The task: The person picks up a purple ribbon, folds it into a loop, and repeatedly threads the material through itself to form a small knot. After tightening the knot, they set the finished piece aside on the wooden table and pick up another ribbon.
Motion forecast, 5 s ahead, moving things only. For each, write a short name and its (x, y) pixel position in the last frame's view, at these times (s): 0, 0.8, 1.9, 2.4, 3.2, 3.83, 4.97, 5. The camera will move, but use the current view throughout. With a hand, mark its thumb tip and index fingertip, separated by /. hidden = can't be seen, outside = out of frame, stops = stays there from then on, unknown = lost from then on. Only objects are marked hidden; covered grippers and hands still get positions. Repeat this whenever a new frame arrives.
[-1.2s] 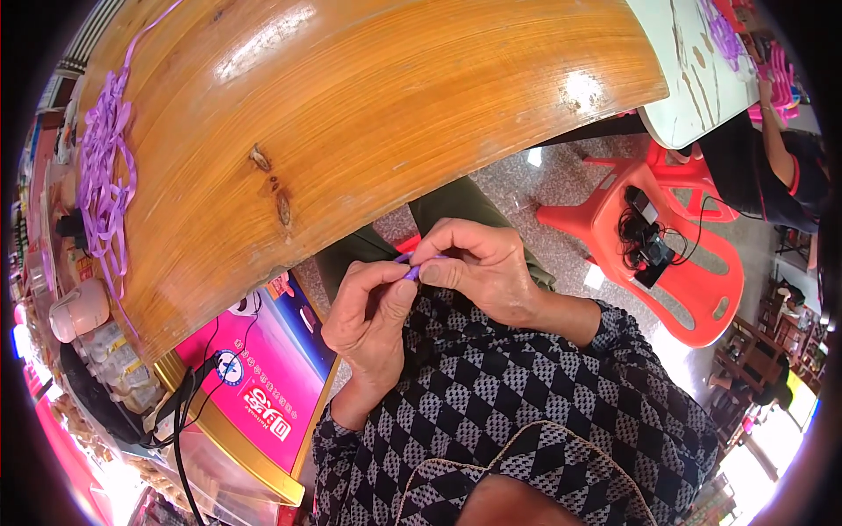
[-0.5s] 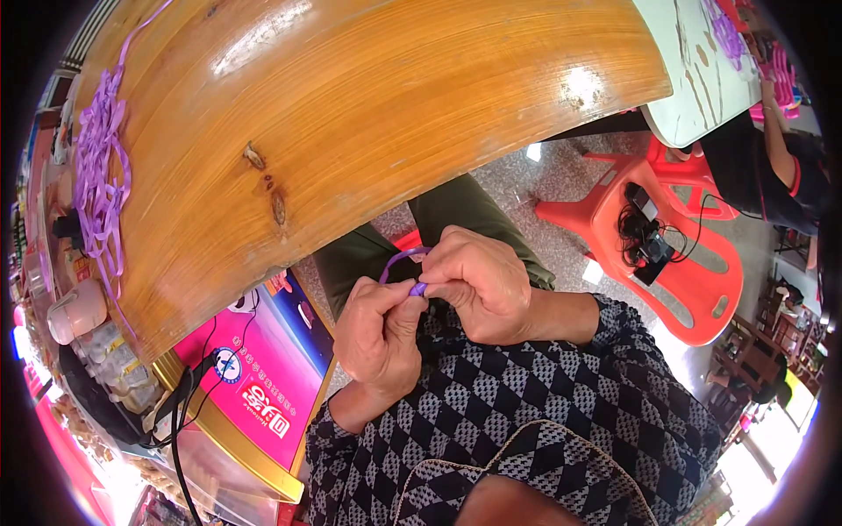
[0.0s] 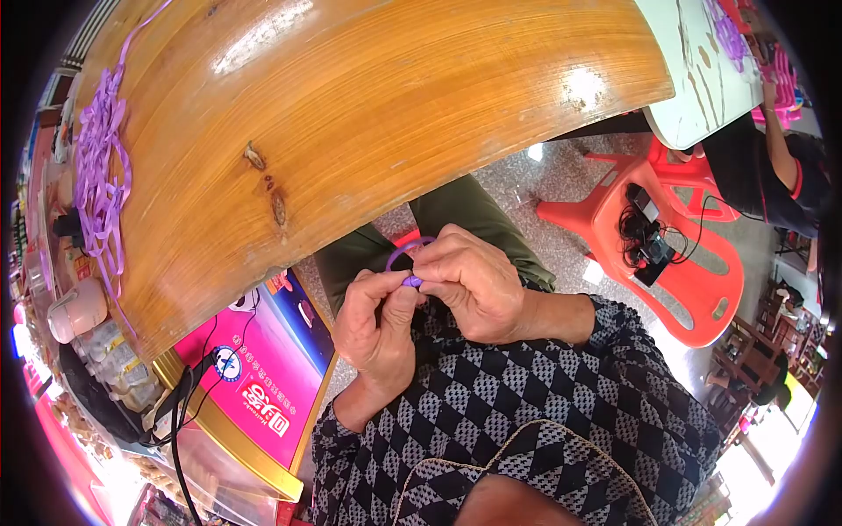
knotted purple ribbon loop: (410, 279) (414, 288) (429, 253) (696, 22) hidden hidden hidden hidden
long purple ribbon: hidden hidden hidden hidden hidden (164, 122) (277, 53) (282, 59)
left hand: (414, 286)/(401, 272) (411, 296)/(403, 294) (408, 294)/(407, 279) (426, 288)/(422, 262) (133, 173)/(128, 174) (231, 134)/(212, 123) (161, 152)/(162, 109) (149, 159)/(148, 118)
right hand: (421, 282)/(430, 273) (426, 293)/(426, 279) (437, 295)/(443, 290) unknown

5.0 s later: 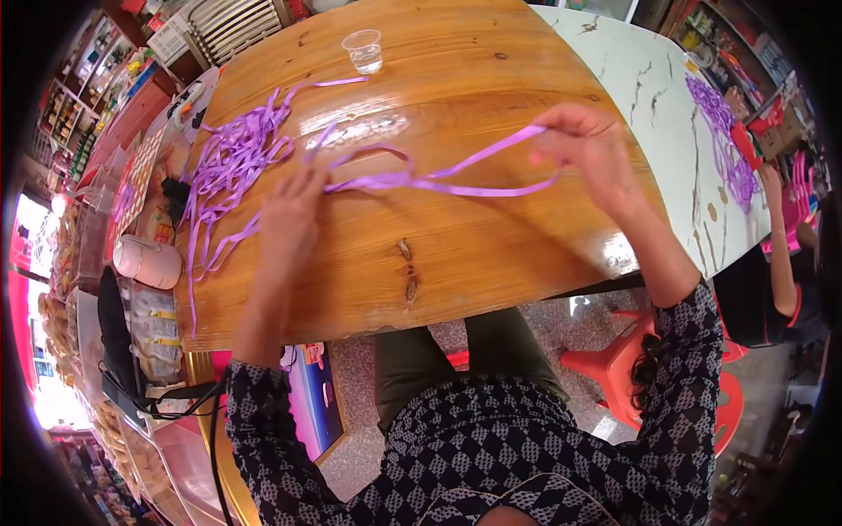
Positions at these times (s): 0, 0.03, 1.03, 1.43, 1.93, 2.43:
long purple ribbon: (441, 187) (443, 193) (404, 236) (349, 279) (365, 299) (370, 301)
left hand: (309, 200)/(327, 170) (295, 199)/(310, 168) (362, 244)/(350, 207) (453, 320)/(453, 315) (457, 340)/(454, 315) (445, 340)/(440, 328)
right hand: (537, 142)/(529, 140) (548, 135)/(539, 133) (504, 255)/(506, 256) (501, 297)/(503, 293) (486, 340)/(479, 326) (456, 326)/(450, 316)

